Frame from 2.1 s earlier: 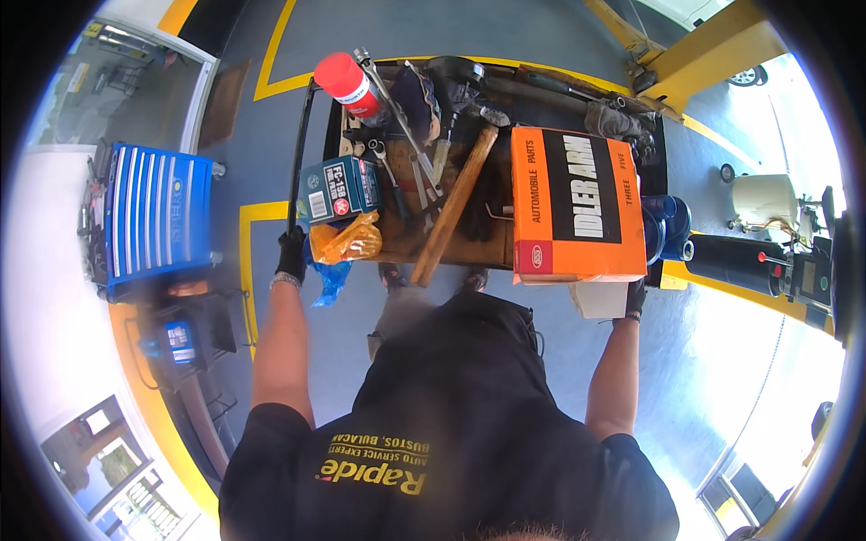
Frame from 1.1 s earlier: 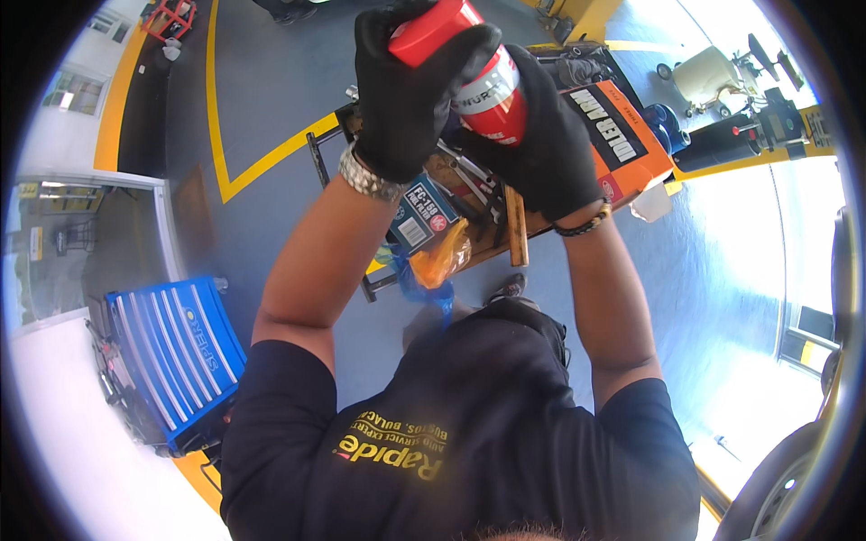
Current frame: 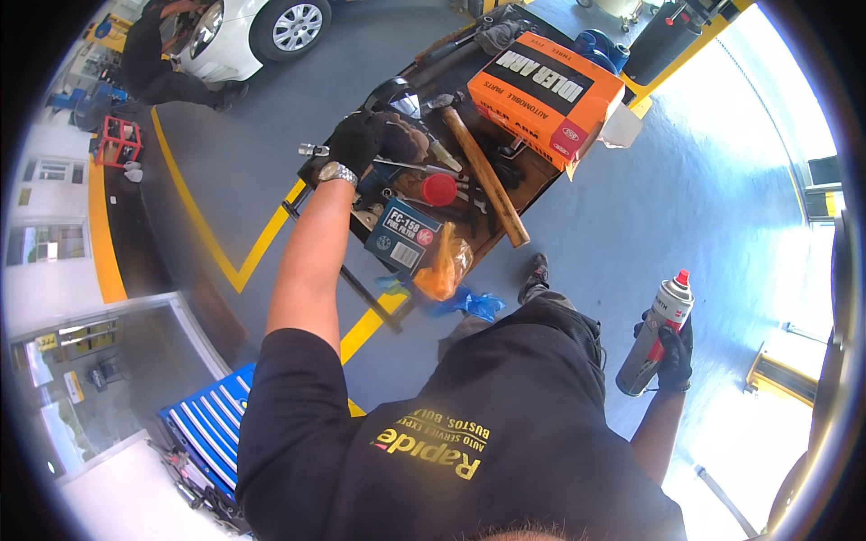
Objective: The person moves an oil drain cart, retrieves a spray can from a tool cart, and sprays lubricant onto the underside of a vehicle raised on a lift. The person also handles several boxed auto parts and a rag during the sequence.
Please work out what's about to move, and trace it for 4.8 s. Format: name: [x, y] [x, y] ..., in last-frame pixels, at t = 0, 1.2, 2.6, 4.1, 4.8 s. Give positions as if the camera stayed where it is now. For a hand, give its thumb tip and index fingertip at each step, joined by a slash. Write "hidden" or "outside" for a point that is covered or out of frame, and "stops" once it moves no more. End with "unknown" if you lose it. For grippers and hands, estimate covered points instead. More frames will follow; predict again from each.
aerosol spray can: [655, 335] [713, 341] [747, 312] hidden hidden
round grey and navy rag: [399, 138] [693, 251] [747, 197] hidden hidden
left hand: [381, 125]/[379, 117] [699, 273]/[698, 246] [740, 190]/[748, 194] unknown
right hand: [663, 325]/[667, 295] [753, 307]/[748, 291] [772, 277]/[769, 281] unknown

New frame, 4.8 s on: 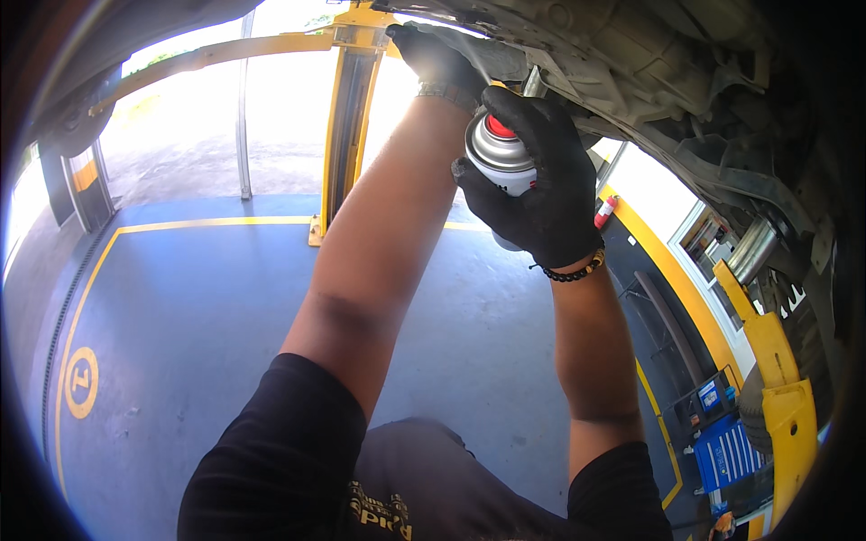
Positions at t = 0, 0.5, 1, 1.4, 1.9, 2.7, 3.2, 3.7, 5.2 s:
aerosol spray can: [505, 169] [544, 217] [567, 326] [540, 313] [559, 347] [502, 322] [435, 311] [436, 355] [379, 62]
round grey and navy rag: [476, 54] [486, 50] [529, 60] [513, 47] [531, 59] [455, 48] [403, 196] [480, 165] [567, 76]
left hand: [411, 53]/[428, 16] [413, 13]/outside [506, 11]/[511, 6] [520, 42]/[498, 34] [546, 28]/[518, 14] [441, 40]/[444, 44] [388, 180]/[405, 180] [482, 171]/[489, 153] [546, 64]/[609, 79]
right hand: [473, 164]/[491, 91] [513, 210]/[568, 152] [572, 316]/[613, 285] [545, 304]/[586, 270] [572, 331]/[606, 309] [498, 305]/[520, 276] [439, 305]/[466, 280] [451, 353]/[486, 346] [392, 77]/[402, 40]

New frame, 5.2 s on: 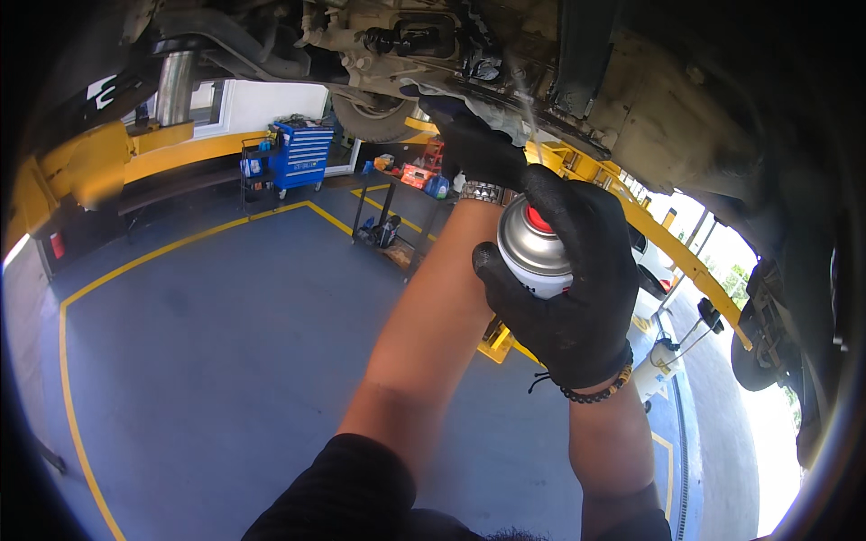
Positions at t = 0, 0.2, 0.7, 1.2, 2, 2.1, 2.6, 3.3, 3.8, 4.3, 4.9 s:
aerosol spray can: [537, 257] [535, 227] [575, 217] [589, 249] [605, 277] [592, 285] [510, 256] [626, 449] [585, 448] [595, 467] [570, 449]
round grey and navy rag: [453, 105] [451, 98] [446, 105] [471, 113] [464, 109] [467, 112] [463, 115] [454, 87] [387, 109] [413, 97] [495, 123]
left hand: [435, 92]/[439, 83] [407, 140]/[425, 115] [425, 99]/[446, 81] [417, 85]/[442, 67] [425, 73]/[451, 55] [420, 78]/[446, 58] [411, 89]/[438, 67] [446, 84]/[456, 80] [397, 93]/[387, 86] [425, 99]/[423, 106] [501, 123]/[496, 117]
right hand: [497, 257]/[527, 171] [488, 227]/[532, 132] [525, 192]/[585, 95] [533, 222]/[602, 114] [554, 235]/[621, 125] [537, 253]/[598, 141] [459, 283]/[482, 177] [604, 441]/[686, 410] [590, 434]/[649, 404] [610, 453]/[658, 436] [588, 436]/[636, 415]

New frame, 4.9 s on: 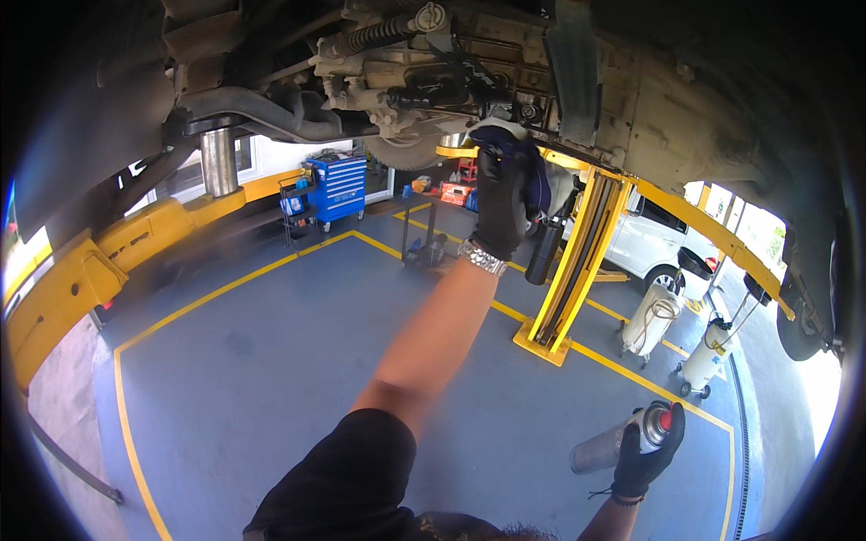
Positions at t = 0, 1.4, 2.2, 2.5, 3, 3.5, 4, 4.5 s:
aerosol spray can: [618, 441] [609, 461] [590, 458] [611, 466] [603, 465] [583, 465] [510, 249] [483, 252]
round grey and navy rag: [517, 156] [496, 127] [571, 188] [413, 143] [448, 135] [485, 144] [486, 170] [490, 156]
left hand: [522, 156]/[517, 149] [515, 142]/[514, 137] [554, 176]/[558, 172] [429, 144]/[412, 136] [464, 149]/[464, 138] [491, 156]/[476, 132] [469, 161]/[469, 145] [431, 155]/[443, 141]
right hand: [635, 428]/[677, 404] [618, 451]/[656, 430] [597, 450]/[638, 423] [621, 458]/[661, 439] [609, 458]/[641, 440] [580, 455]/[609, 430] [492, 256]/[519, 205] [463, 262]/[465, 213]

